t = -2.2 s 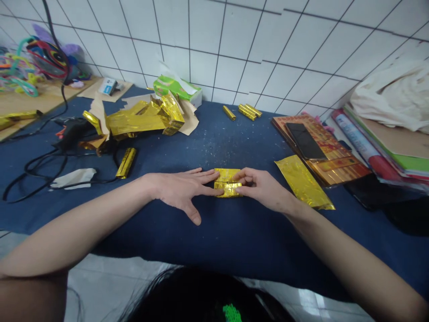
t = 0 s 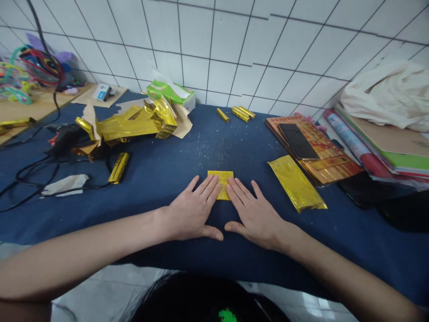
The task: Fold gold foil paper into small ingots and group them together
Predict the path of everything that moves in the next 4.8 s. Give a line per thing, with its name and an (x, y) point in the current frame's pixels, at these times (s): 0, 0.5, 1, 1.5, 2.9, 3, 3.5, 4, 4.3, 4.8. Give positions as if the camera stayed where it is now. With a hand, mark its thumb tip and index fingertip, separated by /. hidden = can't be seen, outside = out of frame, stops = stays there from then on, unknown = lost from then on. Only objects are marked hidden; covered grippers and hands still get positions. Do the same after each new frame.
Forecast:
left hand: (224, 240)/(222, 186) (231, 253)/(222, 195) (229, 259)/(225, 196) (222, 252)/(223, 196) (218, 254)/(226, 200) (217, 255)/(226, 201) (217, 261)/(226, 201) stops
right hand: (224, 226)/(226, 188) (233, 197)/(224, 181) (234, 188)/(224, 175) (216, 219)/(214, 181) (223, 215)/(217, 177) (223, 216)/(217, 178) (203, 206)/(196, 171) (213, 167)/(214, 161) (213, 174)/(222, 175) (215, 176)/(223, 179)

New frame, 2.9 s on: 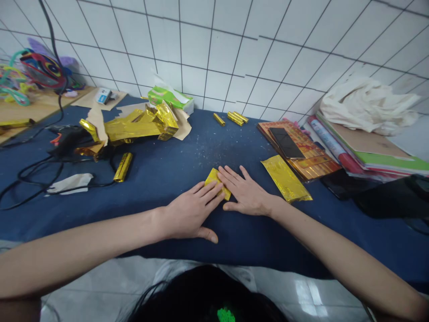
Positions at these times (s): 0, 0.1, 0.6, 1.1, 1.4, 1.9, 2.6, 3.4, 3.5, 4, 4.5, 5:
right hand: (222, 209)/(216, 175) (223, 210)/(216, 175) (206, 199)/(197, 169) (213, 166)/(213, 160) (212, 172)/(220, 173) (214, 173)/(222, 176) (220, 159)/(225, 166) (226, 173)/(229, 175) (227, 172)/(229, 176) (228, 174)/(229, 175) (215, 208)/(211, 177) (216, 210)/(213, 175)

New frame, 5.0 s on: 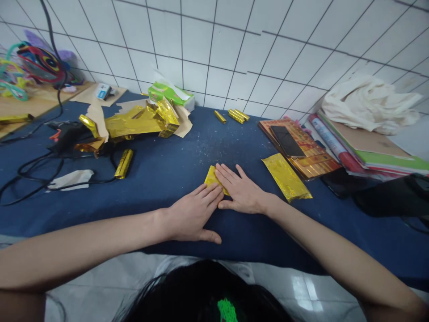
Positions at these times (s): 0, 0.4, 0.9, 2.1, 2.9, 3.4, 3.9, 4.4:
left hand: (223, 245)/(224, 195) (223, 246)/(225, 194) (224, 247)/(226, 196) (214, 220)/(219, 180) (223, 239)/(224, 190) (223, 238)/(225, 193) stops
right hand: (217, 208)/(213, 173) (241, 164)/(226, 151) (208, 166)/(209, 149) (225, 192)/(214, 179) (221, 189)/(212, 163) (213, 197)/(204, 170) (217, 188)/(212, 167) (230, 192)/(226, 184)

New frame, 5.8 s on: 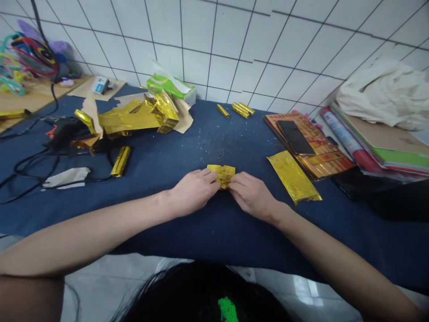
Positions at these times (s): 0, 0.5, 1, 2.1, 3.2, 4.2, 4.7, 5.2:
left hand: (215, 188)/(213, 192) (216, 188)/(212, 192) (216, 179)/(221, 181) (217, 170)/(220, 169) (215, 220)/(223, 183) (218, 240)/(223, 190) (219, 233)/(224, 191) (221, 228)/(224, 192)
right hand: (231, 188)/(228, 193) (228, 190)/(227, 194) (229, 191)/(224, 194) (232, 180)/(234, 178) (226, 202)/(225, 172) (228, 177)/(224, 158) (227, 189)/(220, 169) (224, 179)/(218, 160)

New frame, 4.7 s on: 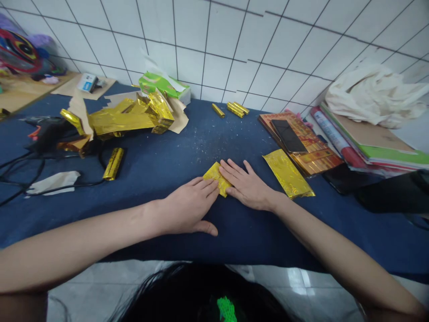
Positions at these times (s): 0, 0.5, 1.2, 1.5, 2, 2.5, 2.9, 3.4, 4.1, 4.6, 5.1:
left hand: (218, 234)/(221, 191) (220, 228)/(222, 192) (221, 230)/(223, 192) (221, 228)/(223, 192) (219, 230)/(223, 194) (219, 219)/(222, 192) (212, 186)/(216, 182) (215, 187)/(214, 188) (215, 182)/(218, 186) (210, 180)/(215, 184) (210, 182)/(206, 181)
right hand: (225, 189)/(217, 169) (221, 179)/(215, 160) (225, 169)/(223, 155) (224, 159)/(229, 146) (212, 190)/(202, 171) (228, 186)/(225, 188) (226, 187)/(224, 188) (225, 187)/(224, 191) (226, 184)/(221, 188) (226, 180)/(222, 185) (227, 180)/(223, 183)

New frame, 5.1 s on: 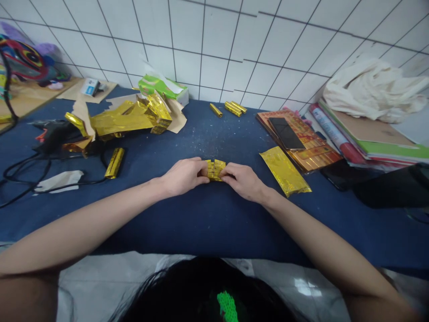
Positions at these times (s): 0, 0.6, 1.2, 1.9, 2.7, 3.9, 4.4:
left hand: (207, 179)/(203, 178) (201, 175)/(198, 179) (203, 174)/(201, 173) (208, 196)/(205, 185) (206, 182)/(215, 176) (211, 175)/(215, 178) (207, 167)/(213, 168)
right hand: (224, 177)/(220, 180) (223, 177)/(220, 180) (224, 177)/(222, 177) (224, 186)/(224, 184) (226, 182)/(218, 181) (223, 173)/(218, 177) (223, 167)/(219, 169)

